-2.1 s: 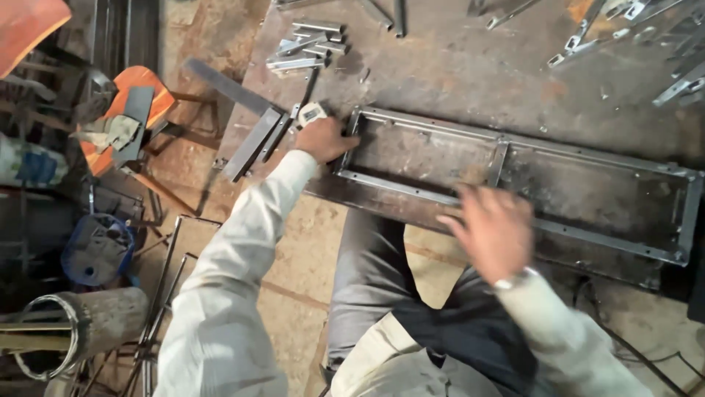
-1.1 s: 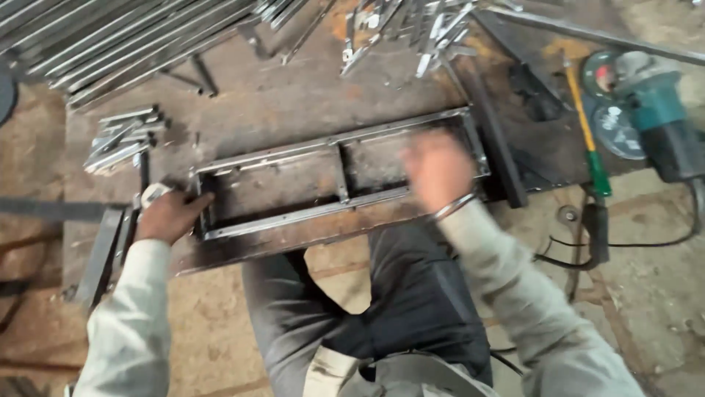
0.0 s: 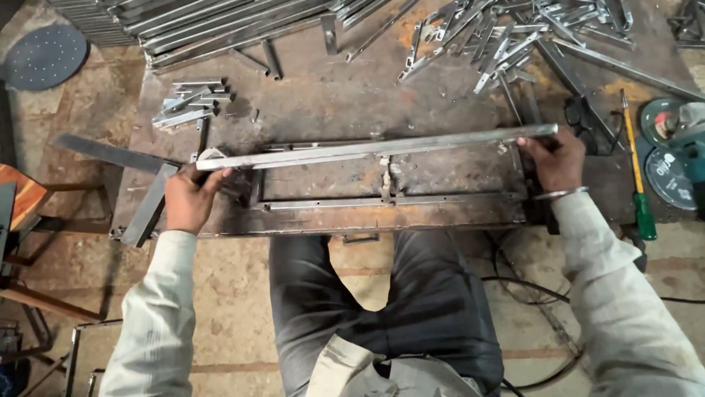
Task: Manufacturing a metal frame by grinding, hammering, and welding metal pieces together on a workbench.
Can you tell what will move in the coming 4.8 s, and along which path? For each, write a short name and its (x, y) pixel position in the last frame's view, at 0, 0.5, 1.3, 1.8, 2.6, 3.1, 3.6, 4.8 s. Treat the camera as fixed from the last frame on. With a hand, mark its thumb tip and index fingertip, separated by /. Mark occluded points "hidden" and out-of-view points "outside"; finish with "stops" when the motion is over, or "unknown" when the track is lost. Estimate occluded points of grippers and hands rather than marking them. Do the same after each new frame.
rectangular steel frame with crossbar: (380, 150) (360, 171) (327, 64) (316, 80) (323, 58) stops
left hand: (227, 170)/(213, 170) (203, 169)/(211, 173) (189, 83)/(177, 83) (192, 95)/(183, 97) (199, 97)/(188, 92) (276, 158)/(263, 137) (252, 198)/(247, 183) (344, 184)/(339, 169)
right hand: (522, 139)/(530, 135) (531, 141)/(523, 138) (469, 55)/(485, 52) (451, 71)/(462, 68) (593, 175)/(581, 177) unknown

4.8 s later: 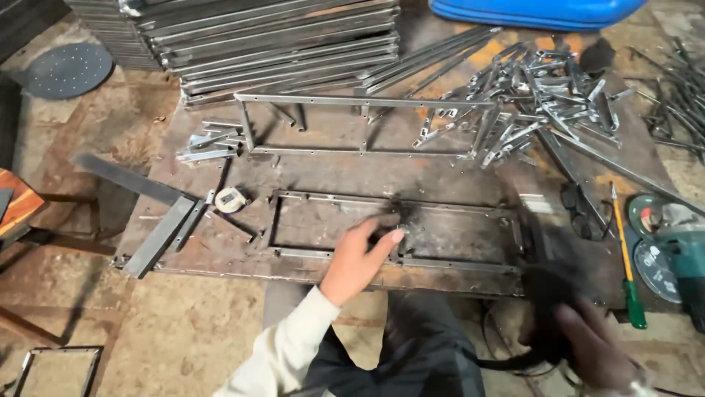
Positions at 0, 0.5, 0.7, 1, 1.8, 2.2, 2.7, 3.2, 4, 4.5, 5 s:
black MIG welding torch: (546, 285) (532, 183) (521, 192) (511, 189) (507, 190) stops
left hand: (398, 231)/(391, 218) (483, 185)/(451, 187) (497, 181)/(468, 194) (502, 182)/(475, 195) (496, 185)/(470, 204) (495, 185)/(468, 205) (490, 187)/(463, 206) (494, 186)/(470, 201) (493, 184)/(466, 202) stops
right hand: (557, 302)/(540, 286) (532, 198)/(511, 205) (526, 194)/(502, 206) (524, 185)/(497, 195) (523, 188)/(494, 198) (520, 189)/(493, 198) stops

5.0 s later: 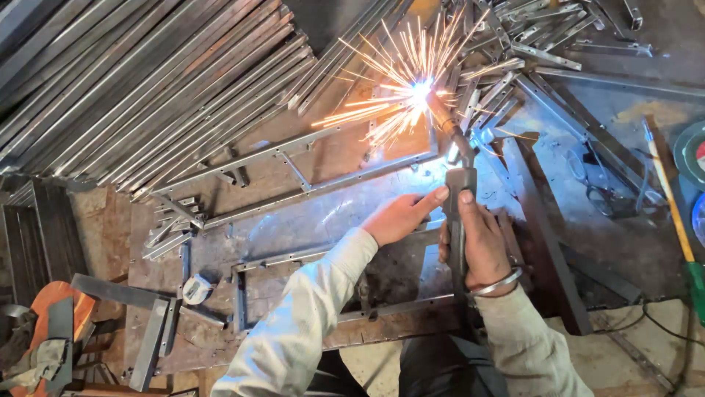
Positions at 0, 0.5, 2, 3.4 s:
black MIG welding torch: (460, 191) (460, 190) (466, 177) (470, 170)
left hand: (441, 192)/(431, 210) (441, 191)/(436, 196) (449, 190)/(423, 196) (452, 187)/(434, 190)
right hand: (469, 195)/(446, 209) (471, 193)/(447, 206) (453, 188)/(474, 179) (454, 184)/(483, 177)

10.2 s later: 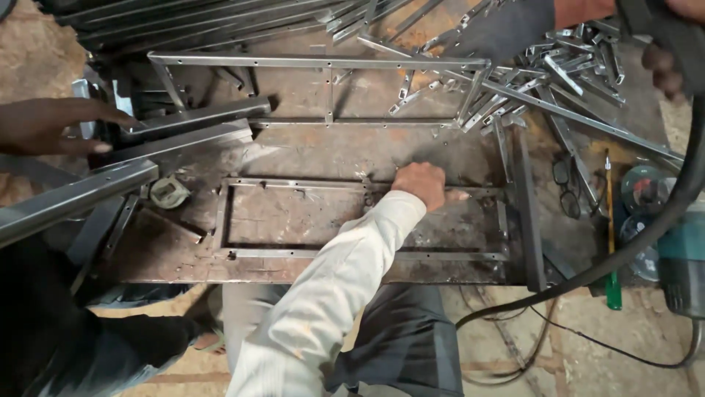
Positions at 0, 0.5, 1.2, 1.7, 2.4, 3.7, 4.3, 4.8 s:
black MIG welding torch: (659, 24) (558, 53) (529, 57) (526, 59) stops
left hand: (466, 197)/(433, 184) (455, 212)/(435, 182) (461, 211)/(430, 183) stops
right hand: (666, 19)/(638, 52) (554, 40)/(562, 63) (528, 58)/(552, 88) (528, 58)/(553, 91) (528, 57)/(551, 89) (526, 61)/(546, 91) (531, 60)/(553, 88) (532, 65)/(556, 96)

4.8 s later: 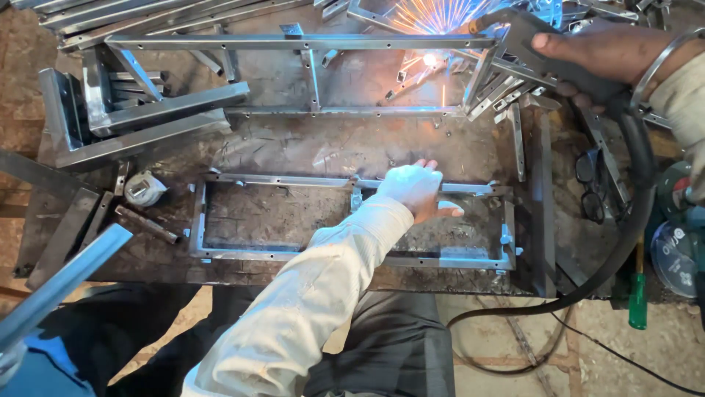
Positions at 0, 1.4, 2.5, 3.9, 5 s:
black MIG welding torch: (540, 49) (546, 47) (539, 52) (539, 52) (566, 288)
left hand: (458, 216)/(434, 176) (457, 214)/(428, 181) (458, 215)/(428, 181) (461, 215)/(425, 194) (471, 130)/(447, 129)
right hand: (543, 51)/(567, 87) (547, 46)/(563, 83) (539, 49)/(552, 82) (538, 50)/(557, 85) (573, 291)/(546, 294)

